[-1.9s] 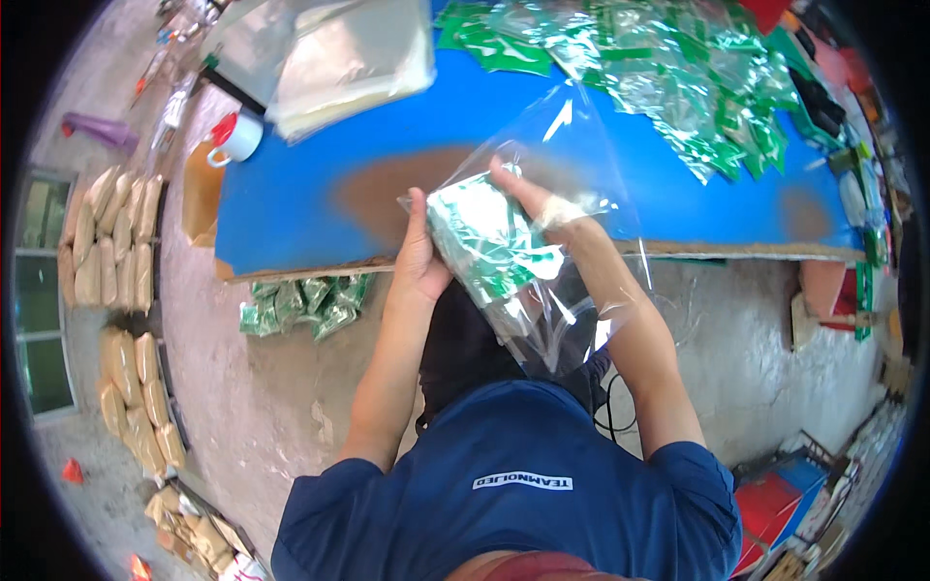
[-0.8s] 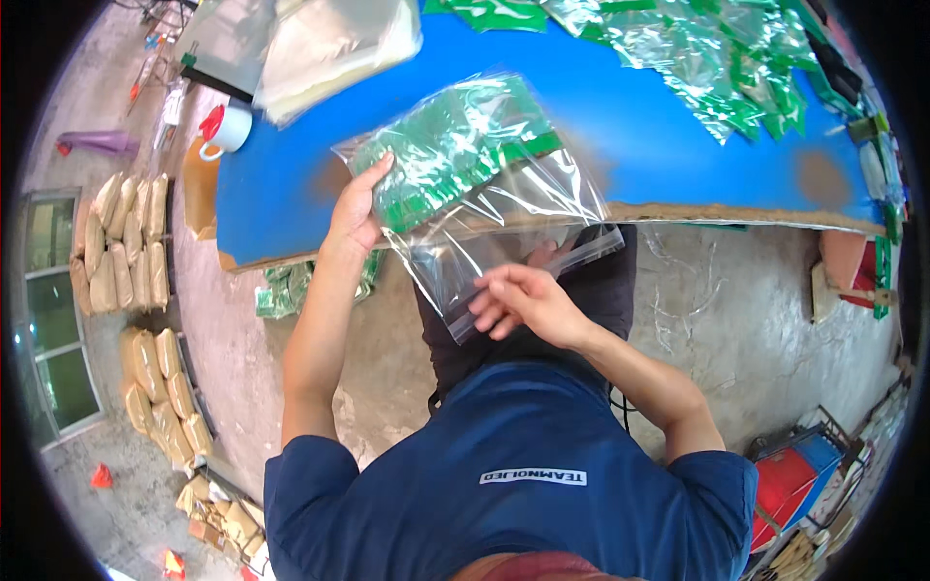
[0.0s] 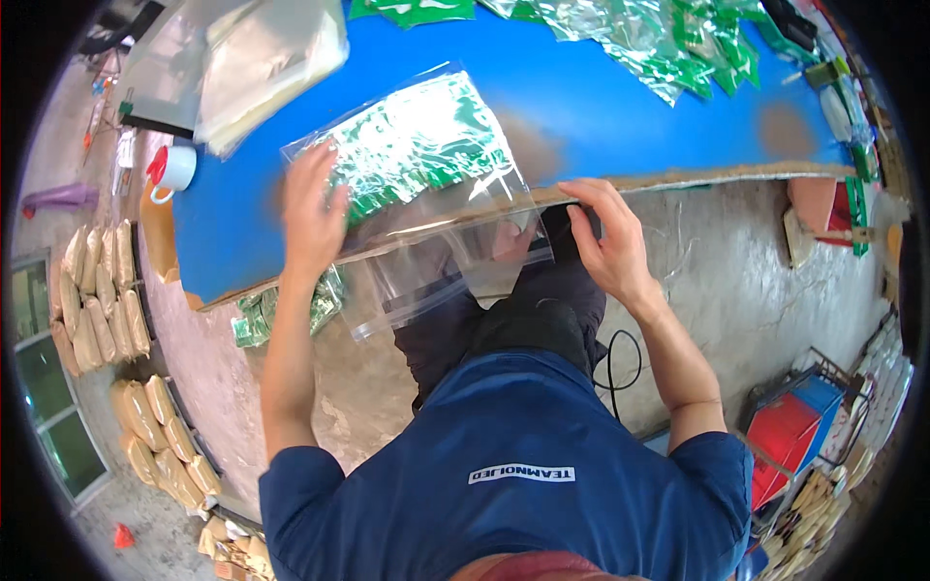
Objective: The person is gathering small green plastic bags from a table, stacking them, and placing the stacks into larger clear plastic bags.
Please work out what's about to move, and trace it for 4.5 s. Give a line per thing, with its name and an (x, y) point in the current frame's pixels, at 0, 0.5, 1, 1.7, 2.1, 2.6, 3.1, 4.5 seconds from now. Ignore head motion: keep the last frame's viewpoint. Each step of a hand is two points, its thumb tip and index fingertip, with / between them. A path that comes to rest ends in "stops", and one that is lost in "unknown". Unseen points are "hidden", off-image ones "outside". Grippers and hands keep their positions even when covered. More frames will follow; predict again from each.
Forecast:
large clear plastic bag with green packets: (418, 189) (399, 190) (351, 120) (410, 182) (360, 206) (284, 232) stops
pile of small green bags: (654, 32) (654, 32) (654, 32) (654, 32) outside outside outside (495, 33)
left hand: (343, 192)/(338, 156) (325, 258)/(317, 240) (197, 149)/(207, 138) (411, 179)/(373, 132) (359, 208)/(315, 171) (425, 49)/outside (454, 41)/(384, 15) (440, 238)/(462, 235)
right hand: (574, 208)/(567, 185) (526, 167)/(505, 149) outside (534, 71)/(530, 46) outside outside outside (460, 229)/(452, 190)

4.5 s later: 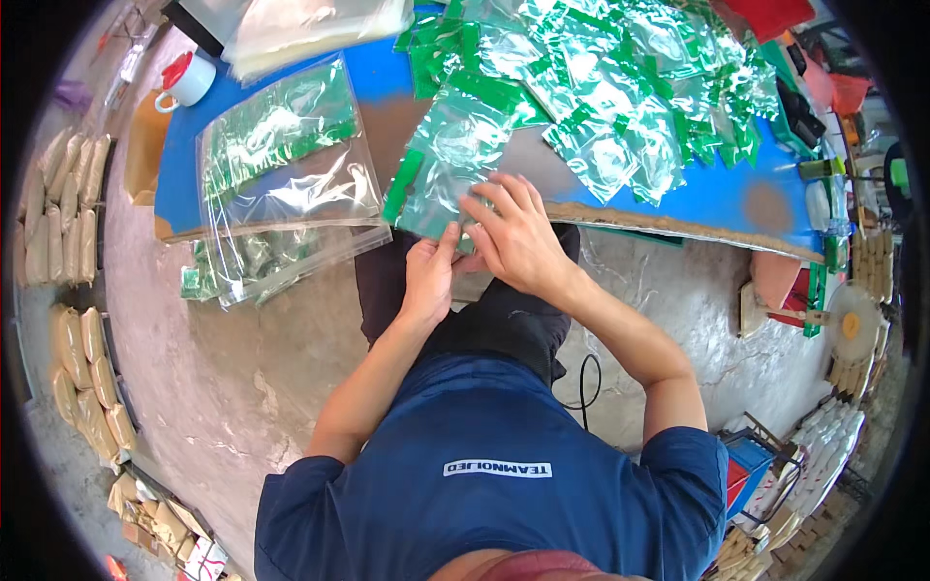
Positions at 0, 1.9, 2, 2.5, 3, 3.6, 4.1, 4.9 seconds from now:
stack of small green bags: (448, 167) (430, 252) (435, 256) (440, 288) (456, 308) (464, 321) (467, 326) (434, 240)
left hand: (447, 225)/(465, 229) (442, 277)/(439, 246) (447, 288)/(445, 256) (447, 318)/(447, 279) (462, 339)/(466, 304) (467, 356)/(473, 319) (465, 362)/(471, 329) (444, 281)/(443, 251)
right hand: (473, 221)/(475, 182) (414, 105)/(425, 65) (395, 92)/(425, 42) (386, 156)/(404, 94) (402, 203)/(423, 117) (409, 217)/(403, 150) (454, 210)/(426, 183) (485, 193)/(499, 135)

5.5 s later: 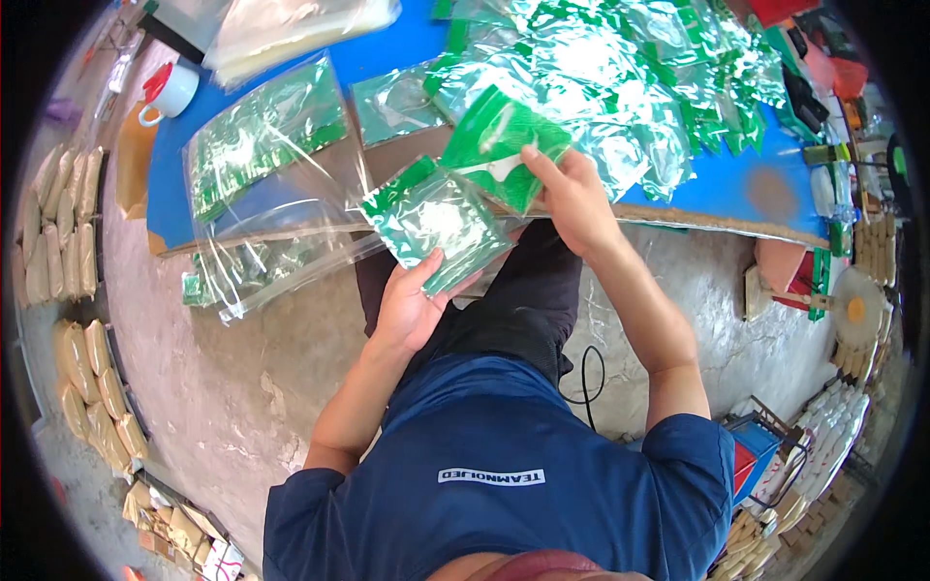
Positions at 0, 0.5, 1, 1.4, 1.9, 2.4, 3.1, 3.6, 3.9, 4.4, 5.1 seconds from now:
stack of small green bags: (436, 225) (423, 224) (425, 232) (432, 234) (420, 250) (439, 227) (416, 234) (419, 222) (424, 234) (424, 223) (434, 248)
small green and clear bag: (397, 105) (397, 105) (397, 105) (397, 105) (405, 126) hidden hidden hidden hidden hidden hidden
small green and clear bag: hidden (482, 100) (477, 147) (472, 173) hidden hidden hidden hidden hidden hidden hidden
left hand: (437, 249)/(449, 229) (448, 253)/(448, 228) (435, 254)/(439, 226) (443, 257)/(447, 231) (431, 285)/(429, 246) (439, 261)/(437, 226) (414, 272)/(418, 237) (422, 261)/(418, 228) (419, 271)/(422, 238) (427, 258)/(424, 227) (428, 286)/(437, 246)
right hand: (529, 148)/(515, 142) (457, 259)/(448, 215) (495, 233)/(469, 189) (499, 184)/(496, 156) (415, 148)/(420, 139) (528, 147)/(545, 113) (509, 155)/(531, 110) (524, 97)/(559, 66) (511, 115)/(519, 100) (505, 175)/(521, 126) (516, 96)/(543, 84)

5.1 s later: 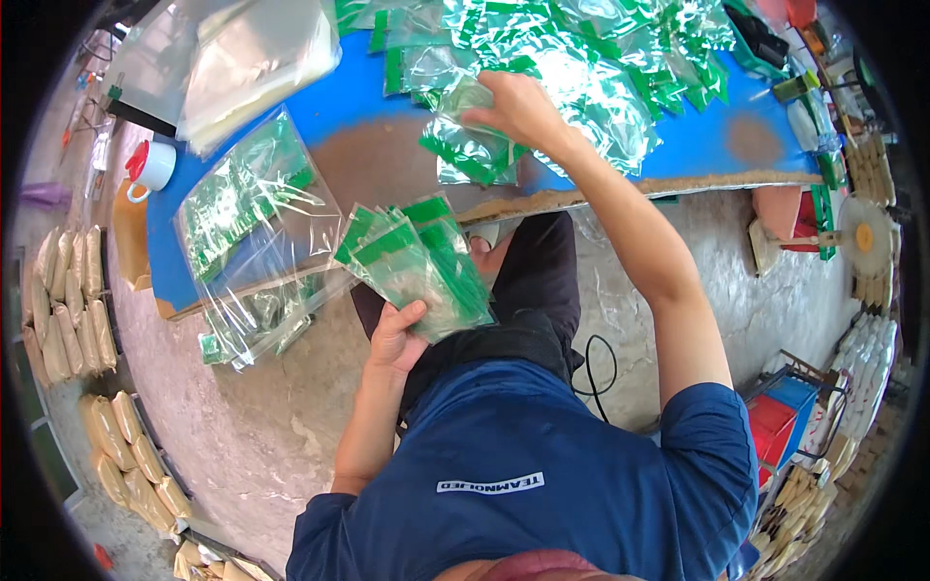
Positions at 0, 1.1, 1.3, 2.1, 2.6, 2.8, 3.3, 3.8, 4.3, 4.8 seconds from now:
stack of small green bags: (417, 269) (402, 249) (411, 240) (429, 239) (424, 254) (409, 253) (418, 240) (424, 258) (415, 252) (422, 246)
small green and clear bag: hidden hidden hidden hidden hidden hidden (544, 148) (501, 169) hidden hidden
left hand: (417, 306)/(421, 267) (409, 287)/(407, 256) (417, 279)/(414, 247) (427, 278)/(429, 249) (410, 292)/(424, 264) (402, 290)/(412, 259) (415, 273)/(417, 243) (417, 298)/(422, 265) (413, 285)/(416, 256) (410, 293)/(418, 260)
right hand: (463, 108)/(487, 89) (470, 212)/(468, 173) (480, 203)/(474, 173) (506, 216)/(493, 200) (555, 152)/(562, 129) (518, 172)/(529, 143) (487, 249)/(461, 216) (508, 234)/(513, 177) (495, 166)/(492, 126) (492, 220)/(480, 180)

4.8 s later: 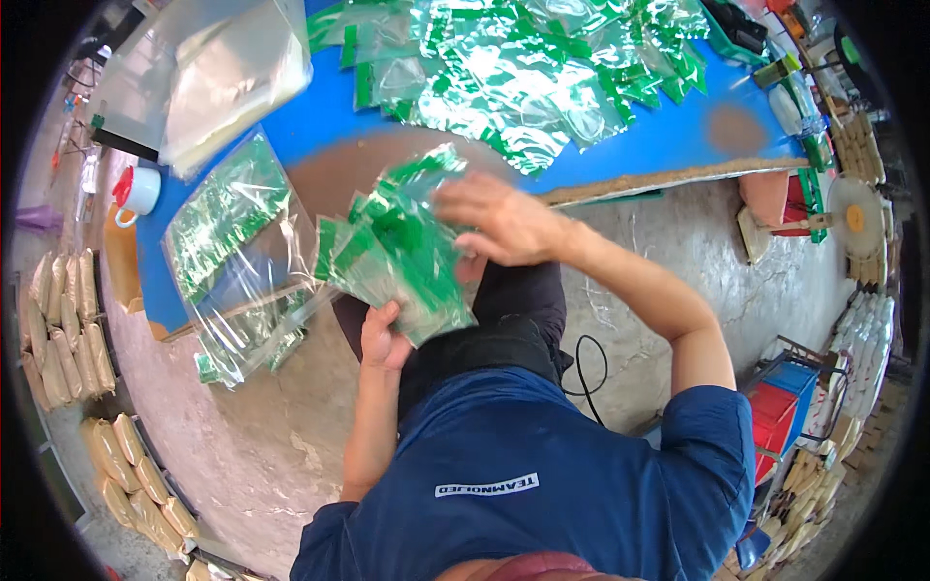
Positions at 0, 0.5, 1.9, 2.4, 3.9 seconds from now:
stack of small green bags: (400, 259) (411, 260) (401, 264) (401, 271) (372, 176)
left hand: (391, 305)/(398, 273) (410, 302)/(410, 267) (402, 308)/(407, 269) (392, 316)/(408, 278) (393, 214)/(309, 144)
right hand: (465, 228)/(450, 188) (483, 241)/(472, 207) (462, 187)/(465, 151) (478, 195)/(496, 151) (394, 216)/(385, 125)

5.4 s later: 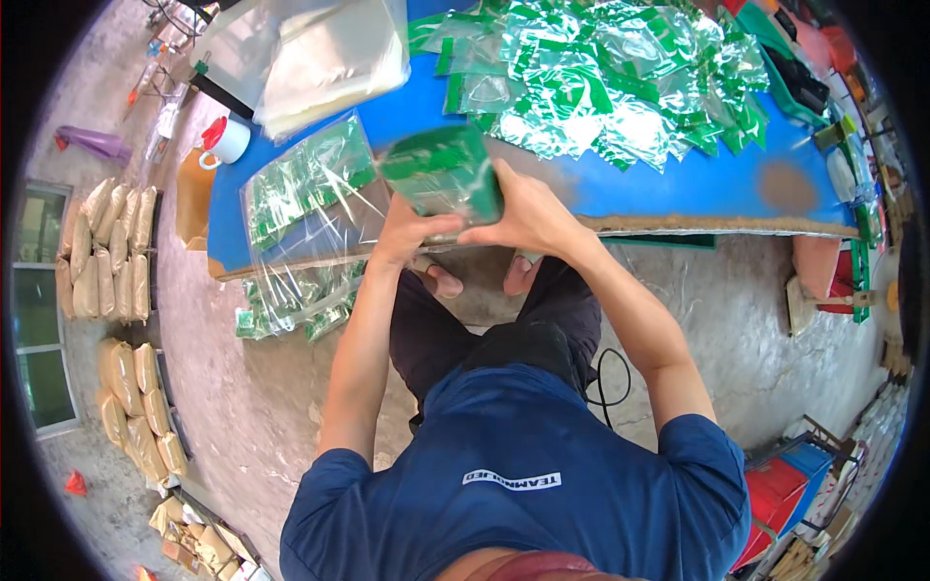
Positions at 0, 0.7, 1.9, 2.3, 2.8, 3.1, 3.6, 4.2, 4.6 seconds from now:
large clear plastic bag with green packets: (317, 215) (317, 215) (318, 207) (343, 193) (379, 189) (377, 176) (398, 165) (391, 194) (391, 194)
stack of small green bags: (443, 174) (486, 255) (396, 266) (367, 167) (358, 162) (358, 162) (364, 153) (351, 173) (351, 173)
left hand: (461, 225)/(453, 178) (466, 286)/(427, 209) (299, 248)/(292, 239) (369, 209)/(364, 206) (282, 183)/(289, 172) (291, 182)/(303, 164) (321, 191)/(312, 147) (454, 378)/(452, 366) (537, 355)/(536, 343)
right hand: (476, 226)/(490, 172) (503, 270)/(504, 204) (415, 256)/(421, 191) (365, 167)/(384, 146) (350, 154)/(409, 136) (358, 159)/(400, 137) (360, 191)/(390, 132) (541, 354)/(558, 346) (593, 400)/(609, 403)

